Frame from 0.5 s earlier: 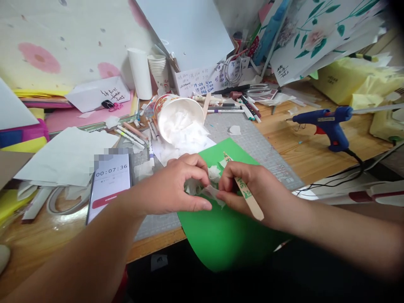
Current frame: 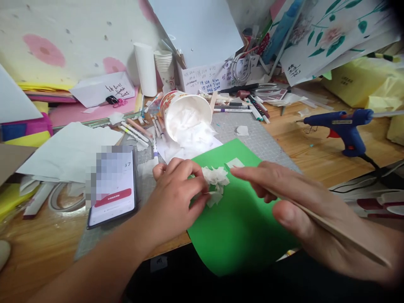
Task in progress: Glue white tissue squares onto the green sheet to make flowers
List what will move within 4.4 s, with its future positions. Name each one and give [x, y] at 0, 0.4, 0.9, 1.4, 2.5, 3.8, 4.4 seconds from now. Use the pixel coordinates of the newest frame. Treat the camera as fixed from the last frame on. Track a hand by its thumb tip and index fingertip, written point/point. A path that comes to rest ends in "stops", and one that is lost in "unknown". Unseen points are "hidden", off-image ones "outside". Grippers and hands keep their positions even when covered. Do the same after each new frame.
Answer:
pointed wooden craft stick: [322, 223] [251, 239] [241, 232] [233, 239] [241, 230] [321, 217] [359, 230]
white tissue square: [214, 199] [216, 193] [214, 192] [217, 189] [214, 191] [235, 208] hidden
left hand: [203, 190]/[202, 196] [205, 185]/[204, 192] [202, 187]/[207, 193] [203, 197]/[211, 200] [199, 188]/[203, 194] [202, 191]/[210, 189] [268, 245]/[252, 250]
right hand: [261, 206]/[233, 184] [234, 221]/[231, 229] [228, 211]/[229, 224] [229, 217]/[223, 229] [226, 211]/[233, 223] [287, 223]/[292, 222] [317, 232]/[323, 238]

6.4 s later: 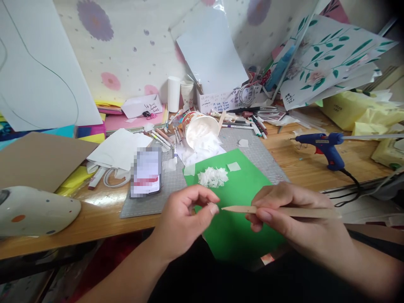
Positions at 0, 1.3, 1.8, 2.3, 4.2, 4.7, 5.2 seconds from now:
pointed wooden craft stick: [281, 212] [266, 202] [270, 213] [262, 198] hidden [240, 168] [250, 174]
left hand: [212, 205]/[214, 205] [215, 209]/[217, 213] [211, 209]/[214, 215] [208, 206]/[213, 216] [219, 178]/[222, 177] [215, 183]/[219, 179] [213, 183]/[216, 182]
right hand: [259, 215]/[265, 224] [247, 201]/[253, 209] [247, 212]/[250, 218] [247, 194]/[249, 199] unknown

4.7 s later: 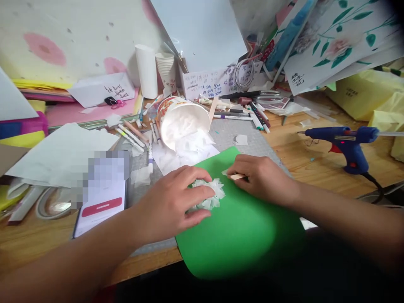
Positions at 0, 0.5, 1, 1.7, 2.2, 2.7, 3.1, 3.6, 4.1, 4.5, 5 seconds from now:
pointed wooden craft stick: [239, 177] [257, 197] [256, 201] [244, 221] [236, 217] [248, 184] [241, 188] [231, 179] [266, 183] [259, 206] [260, 196]
white tissue square: [227, 173] [223, 178] [223, 179] [218, 191] [208, 189] [210, 191] [204, 189] [209, 192] [214, 195] stops
left hand: [205, 207]/[212, 200] [203, 207]/[207, 203] [202, 204]/[214, 204] [205, 205]/[210, 194] [206, 198]/[209, 195] [205, 197]/[209, 193] [207, 200]/[210, 195] [206, 199]/[209, 193] [202, 201]/[211, 197] stops
right hand: [235, 176]/[231, 180] [233, 189]/[229, 187] [232, 193]/[229, 190] [227, 203]/[223, 207] [220, 203]/[218, 201] [248, 185]/[235, 185] [222, 192]/[227, 196] [213, 180]/[222, 190] [242, 186]/[241, 194] [236, 213]/[237, 212] [242, 202]/[243, 205]

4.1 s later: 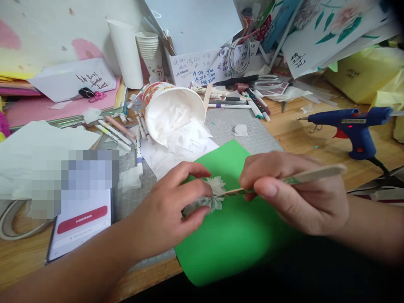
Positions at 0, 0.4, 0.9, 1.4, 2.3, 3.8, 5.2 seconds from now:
pointed wooden craft stick: [284, 181] [272, 207] [272, 195] [274, 178] [269, 178] [228, 129] [275, 161]
left hand: [201, 203]/[211, 197] [203, 207]/[217, 195] [203, 204]/[213, 204] [204, 203]/[211, 199] [207, 189]/[209, 195] [206, 204]/[219, 194] [208, 195]/[209, 201]
right hand: [254, 187]/[250, 196] [244, 218]/[245, 216] [251, 204]/[251, 206] [249, 185]/[250, 195] [243, 183]/[250, 194] [222, 139]/[216, 135] [252, 161]/[244, 182]

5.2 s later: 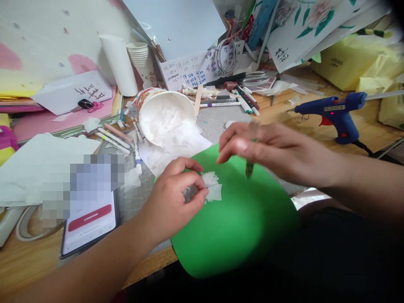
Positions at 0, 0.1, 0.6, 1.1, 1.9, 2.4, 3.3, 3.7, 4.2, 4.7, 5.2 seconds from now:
pointed wooden craft stick: [252, 150] [279, 140] [259, 182] [251, 194] [266, 184] [250, 179] [256, 201] [245, 211] [250, 218] [244, 191] [259, 229]
left hand: [202, 188]/[203, 193] [201, 187]/[203, 193] [200, 186]/[201, 193] [203, 194]/[202, 193] [203, 190]/[204, 195] [212, 205]/[204, 188] [201, 212]/[205, 186] [185, 201]/[206, 187] [199, 201]/[207, 187] [183, 185]/[198, 178] [191, 202]/[203, 193]
right hand: [232, 151]/[229, 171] [255, 137]/[242, 164] [242, 190]/[237, 193] [234, 200]/[226, 198] [249, 190]/[244, 196] [234, 186]/[229, 188] [243, 206]/[232, 208] [228, 215]/[219, 214] [229, 218]/[217, 218] [235, 200]/[223, 203] [247, 228]/[229, 226]

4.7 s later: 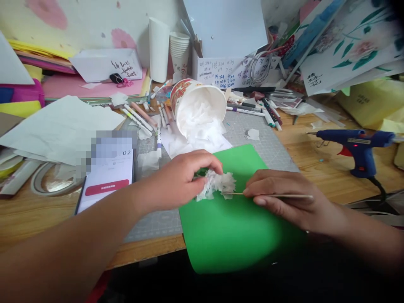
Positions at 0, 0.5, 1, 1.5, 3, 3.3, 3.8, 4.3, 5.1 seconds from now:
pointed wooden craft stick: [270, 195] [288, 232] [257, 233] [269, 234] [236, 136] [264, 146] [322, 187] [263, 226] [234, 193]
white tissue square: hidden hidden hidden hidden [206, 141] [219, 168] [212, 195] [212, 196] [207, 189]
left hand: [204, 177]/[220, 174] [209, 195]/[224, 189] [210, 196]/[223, 184] [211, 196]/[222, 185] [205, 161]/[199, 135] [219, 173]/[214, 173] [212, 192]/[211, 193] [209, 189]/[206, 191] [211, 208]/[209, 179]
right hand: [258, 202]/[246, 202] [272, 230]/[258, 224] [248, 228]/[234, 220] [257, 230]/[245, 222] [215, 143]/[217, 148] [221, 175]/[230, 176] [310, 175]/[271, 191] [244, 222]/[235, 218] [220, 192]/[220, 197]

